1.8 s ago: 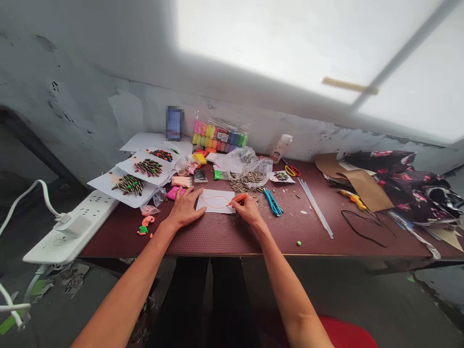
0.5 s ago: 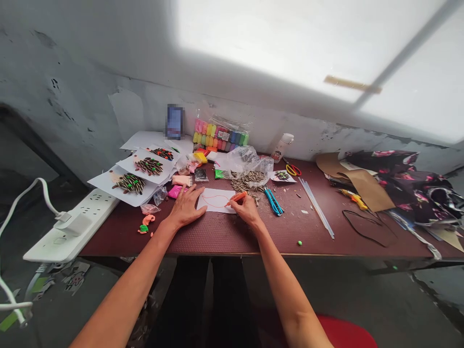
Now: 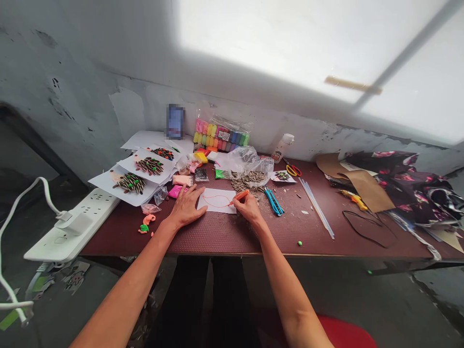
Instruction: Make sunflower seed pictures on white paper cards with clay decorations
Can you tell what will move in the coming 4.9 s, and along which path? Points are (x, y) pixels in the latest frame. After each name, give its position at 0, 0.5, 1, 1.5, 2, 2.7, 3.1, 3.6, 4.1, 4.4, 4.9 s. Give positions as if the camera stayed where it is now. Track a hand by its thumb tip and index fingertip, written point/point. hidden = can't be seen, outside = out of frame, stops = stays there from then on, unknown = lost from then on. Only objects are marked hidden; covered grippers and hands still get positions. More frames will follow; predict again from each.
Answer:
orange marker pen: (240, 196) (240, 193) (228, 194) (225, 195) (225, 194) (225, 194) (226, 195) (226, 196) (222, 200) (222, 200) (228, 201)
right hand: (235, 200)/(232, 203) (233, 196)/(233, 199) (220, 195)/(219, 199) (217, 195)/(216, 198) (217, 195)/(216, 198) (216, 195)/(216, 198) (219, 195)/(218, 200) (219, 196)/(218, 200) (216, 200)/(215, 204) (215, 201)/(213, 205) (219, 201)/(217, 205)

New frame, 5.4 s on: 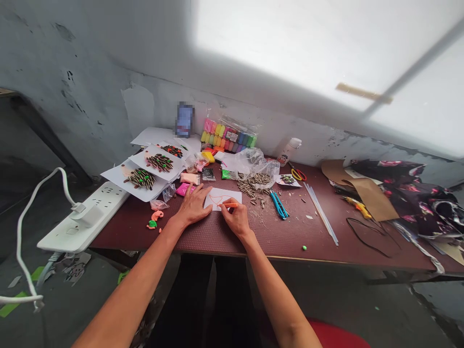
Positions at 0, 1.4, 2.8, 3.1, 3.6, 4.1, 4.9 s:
orange marker pen: (230, 205) (242, 206) (245, 206) (247, 203) (254, 195) (251, 198) (248, 195)
left hand: (210, 205)/(214, 188) (209, 205)/(213, 188) (209, 205)/(213, 192) (208, 201)/(214, 192) (200, 194)/(206, 190) (209, 190)/(212, 189) (211, 186)/(214, 189)
right hand: (221, 204)/(220, 208) (235, 206)/(233, 210) (237, 205)/(237, 209) (240, 200)/(238, 204) (249, 195)/(251, 201) (246, 201)/(250, 206) (244, 198)/(246, 202)

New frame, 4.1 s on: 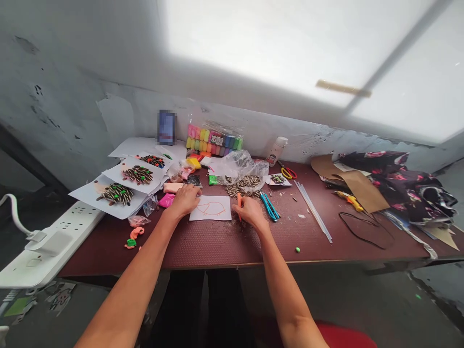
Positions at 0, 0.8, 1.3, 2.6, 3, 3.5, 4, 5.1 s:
orange marker pen: (239, 202) (237, 199) (236, 203) (243, 213) (243, 213) (243, 213) (243, 213) hidden
small clear plastic bag: hidden hidden hidden hidden hidden (187, 172) (189, 169) (216, 185)
left hand: (196, 197)/(200, 195) (198, 193)/(201, 196) (200, 192)/(203, 195) (182, 188)/(188, 183) (186, 185)/(190, 184) (187, 183)/(187, 183) (190, 174)/(192, 172) (211, 183)/(209, 182)
right hand: (236, 206)/(239, 210) (233, 203)/(236, 206) (236, 202)/(241, 208) (216, 193)/(213, 196) (216, 193)/(213, 196) (216, 193)/(213, 196) (216, 193)/(213, 197) (222, 183)/(222, 188)

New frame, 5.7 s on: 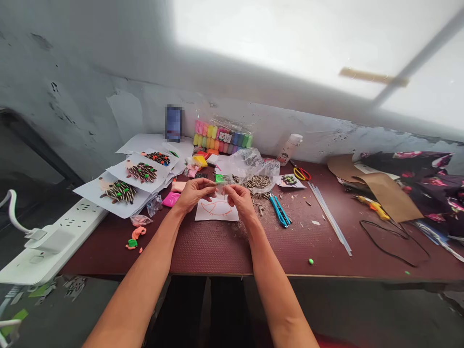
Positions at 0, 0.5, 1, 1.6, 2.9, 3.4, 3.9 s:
left hand: (219, 188)/(215, 185) (217, 186)/(216, 185) (218, 189)/(217, 187) (221, 193)/(217, 198) (220, 190)/(215, 194) stops
right hand: (224, 187)/(224, 193) (222, 189)/(221, 191) (222, 191)/(222, 194) (216, 198)/(215, 194) (218, 194)/(222, 192) stops

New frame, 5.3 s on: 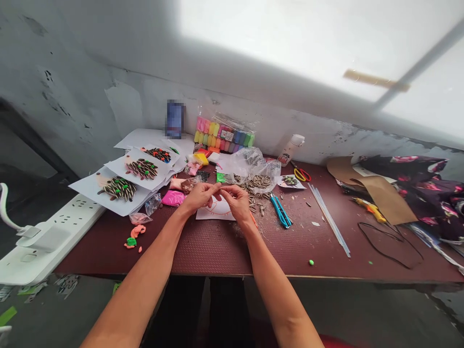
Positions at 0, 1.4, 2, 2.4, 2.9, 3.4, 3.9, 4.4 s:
left hand: (223, 184)/(218, 196) (221, 195)/(212, 205) (224, 207)/(217, 214) (225, 209)/(219, 212) (217, 196)/(212, 198) (217, 192)/(211, 196) (214, 192)/(209, 196) (213, 196)/(208, 199)
right hand: (219, 189)/(218, 191) (221, 205)/(220, 204) (220, 208)/(219, 208) (221, 209)/(220, 210) (232, 211)/(230, 209) (230, 212)/(228, 212) (227, 213)/(224, 214) (225, 215)/(223, 217)

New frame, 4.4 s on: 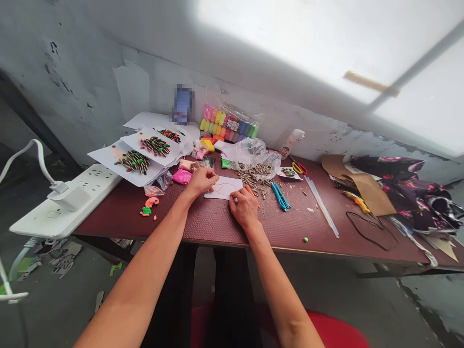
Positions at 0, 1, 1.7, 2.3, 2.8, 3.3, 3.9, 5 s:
left hand: (221, 178)/(216, 181) (216, 180)/(215, 183) (214, 180)/(215, 184) (214, 180)/(215, 184) (214, 180)/(215, 184) (214, 181)/(215, 184) (230, 181)/(224, 187) (230, 185)/(224, 192)
right hand: (232, 196)/(228, 199) (234, 203)/(230, 202) (237, 203)/(233, 197) (234, 202)/(231, 199) (235, 202)/(231, 198) (235, 201)/(231, 195) (228, 185)/(226, 182) (228, 185)/(225, 188)

